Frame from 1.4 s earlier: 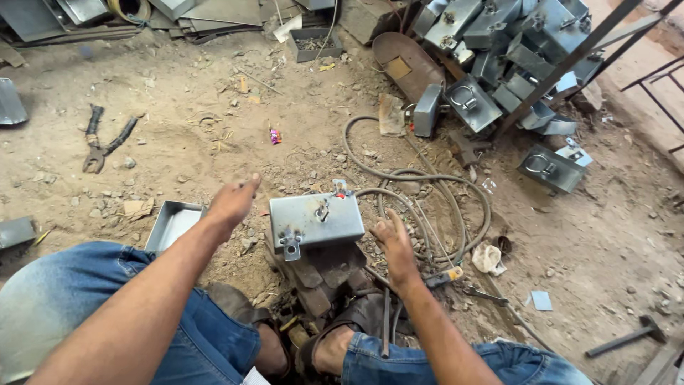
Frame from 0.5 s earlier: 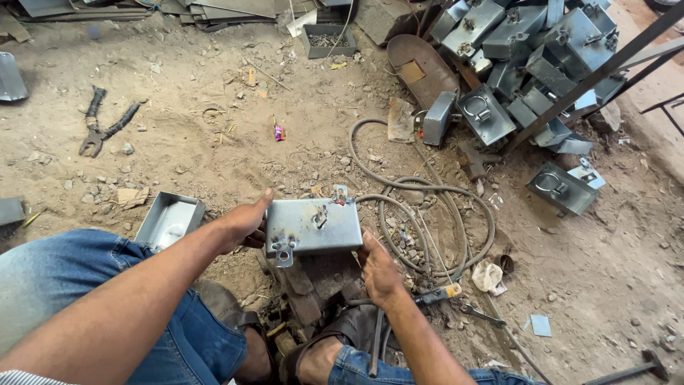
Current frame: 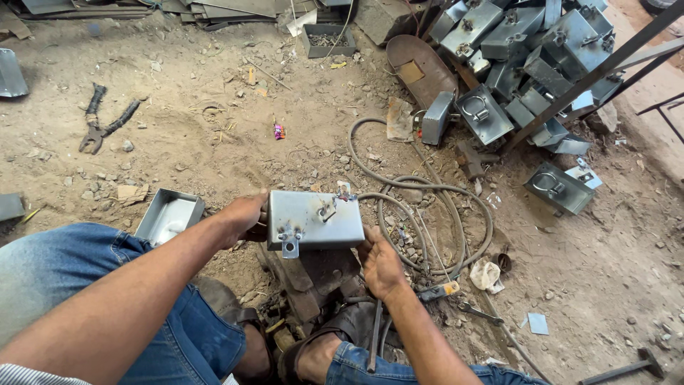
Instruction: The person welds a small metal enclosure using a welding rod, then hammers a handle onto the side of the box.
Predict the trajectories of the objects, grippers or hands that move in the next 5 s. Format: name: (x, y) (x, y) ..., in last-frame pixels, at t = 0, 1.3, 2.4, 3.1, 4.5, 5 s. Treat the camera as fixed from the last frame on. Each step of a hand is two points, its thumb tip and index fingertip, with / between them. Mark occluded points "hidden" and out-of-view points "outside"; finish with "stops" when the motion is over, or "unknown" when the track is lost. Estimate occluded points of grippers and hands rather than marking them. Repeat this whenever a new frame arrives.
welded metal box with ring handle and tabs: (315, 220) (364, 195) (427, 198) (367, 205) (307, 254) (310, 250)
open-ended steel wrench: (481, 313) (481, 313) (481, 313) (481, 313) (469, 309) (451, 288)
left hand: (266, 189)/(278, 214) (335, 178)/(347, 188) (366, 222)/(339, 203) (312, 201)/(301, 206) (306, 213)/(300, 201) (297, 210)/(296, 202)
right hand: (377, 228)/(355, 224) (404, 228)/(378, 225) (409, 251)/(375, 239) (315, 327)/(293, 342) (476, 318)/(475, 314) (492, 275)/(495, 284)

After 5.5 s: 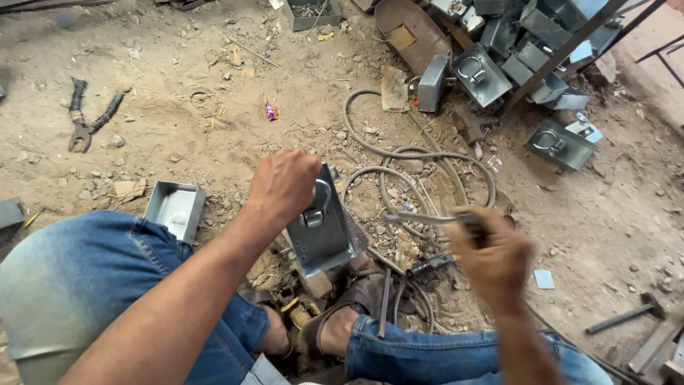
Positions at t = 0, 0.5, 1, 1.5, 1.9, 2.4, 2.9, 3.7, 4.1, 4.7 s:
open-ended steel wrench: (430, 219) (349, 211) (351, 231) (361, 250) (385, 262) (359, 266) (369, 277) (357, 277) (358, 276) (353, 275)
left hand: (299, 172)/(305, 178) (298, 172)/(303, 178) (300, 173)/(304, 173) (300, 170)/(306, 170) (311, 177)/(303, 180) (324, 183)/(305, 190) (321, 181)/(306, 188) (319, 181)/(312, 188) (333, 221)/(332, 226) (320, 201)/(322, 205)
right hand: (456, 224)/(459, 214) (350, 212)/(354, 200) (352, 241)/(353, 230) (361, 263)/(366, 257) (392, 271)/(394, 264) (367, 279)/(372, 270) (380, 283)/(380, 272) (361, 285)/(366, 271) (360, 283)/(363, 277) (360, 286)/(358, 283)

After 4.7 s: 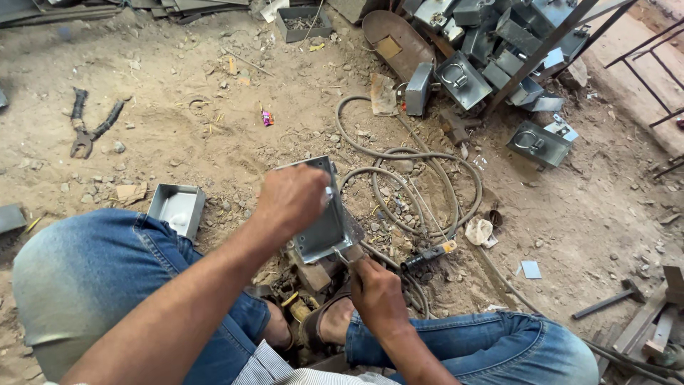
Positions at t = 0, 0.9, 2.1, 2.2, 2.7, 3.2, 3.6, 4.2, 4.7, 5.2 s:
welded metal box with ring handle and tabs: (317, 212) (317, 214) (312, 209) (314, 212) (313, 211) (316, 216) (309, 205) (303, 202) (317, 209) (304, 208)
left hand: (315, 193)/(317, 197) (307, 170)/(304, 181) (320, 212)/(316, 212) (318, 189)/(312, 189) (300, 168)/(293, 169) (312, 166)/(313, 173) (326, 262)/(324, 251) (313, 255)/(317, 250) (308, 203)/(310, 199) (296, 168)/(286, 153)

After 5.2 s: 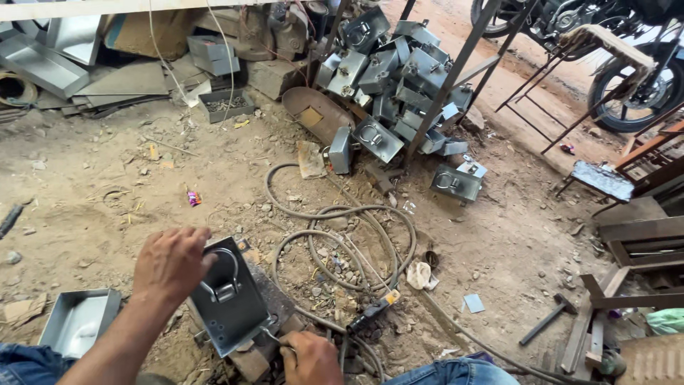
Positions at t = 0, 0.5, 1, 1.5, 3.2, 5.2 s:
welded metal box with ring handle and tabs: (227, 296) (256, 297) (377, 157) hidden hidden hidden
open-ended steel wrench: (280, 341) (390, 282) (442, 276) (416, 274) (351, 295) (381, 326)
left hand: (214, 255)/(202, 242) (243, 269)/(241, 261) (379, 137)/(364, 111) (240, 224)/(236, 209) outside outside
right hand: (284, 351)/(283, 342) (390, 293)/(390, 289) (444, 286)/(447, 282) (420, 290)/(422, 285) (355, 288)/(359, 288) (372, 295)/(376, 281)

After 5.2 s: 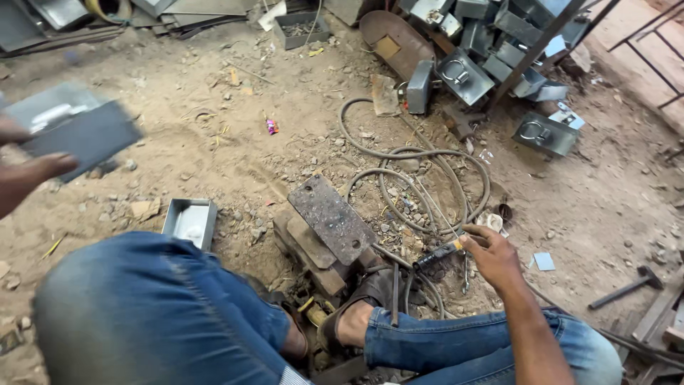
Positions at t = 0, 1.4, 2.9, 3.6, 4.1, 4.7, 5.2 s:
plain metal box with center latch: (73, 130) (350, 200) (365, 205) (361, 208) (365, 202) (363, 199) (353, 193)
left hand: (82, 179)/(65, 156) (350, 248)/(341, 231) (321, 179)/(328, 194) (325, 194)/(326, 205) (323, 190)/(333, 197) (312, 181)/(326, 186) (319, 190)/(312, 185)
right hand: (461, 239)/(464, 226) (420, 249)/(420, 234) (404, 214)/(384, 210) (393, 212)/(383, 212) (396, 214)/(388, 201) (393, 213)/(385, 197) (408, 209)/(384, 189)

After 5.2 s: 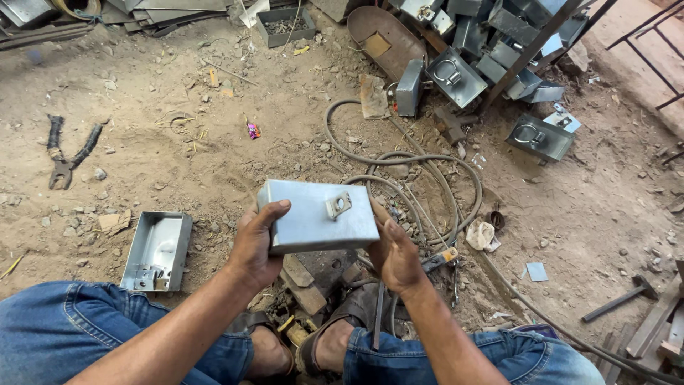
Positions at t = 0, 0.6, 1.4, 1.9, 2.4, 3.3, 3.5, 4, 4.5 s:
plain metal box with center latch: (318, 216) (303, 213) (297, 212) (294, 215) (297, 214) (324, 211) (336, 217) (337, 218) (297, 209)
left hand: (289, 205)/(284, 195) (268, 190)/(279, 196) (257, 182)/(279, 191) (258, 177)/(276, 193) (274, 179)/(286, 198) (250, 180)/(294, 182) (252, 181)/(303, 183) (253, 182)/(302, 184) (250, 178)/(278, 192)
right hand: (386, 225)/(363, 199) (461, 204)/(448, 201) (591, 255)/(532, 213) (561, 236)/(507, 212) (540, 231)/(492, 217) (529, 226)/(485, 216) (530, 225)/(487, 213) stops

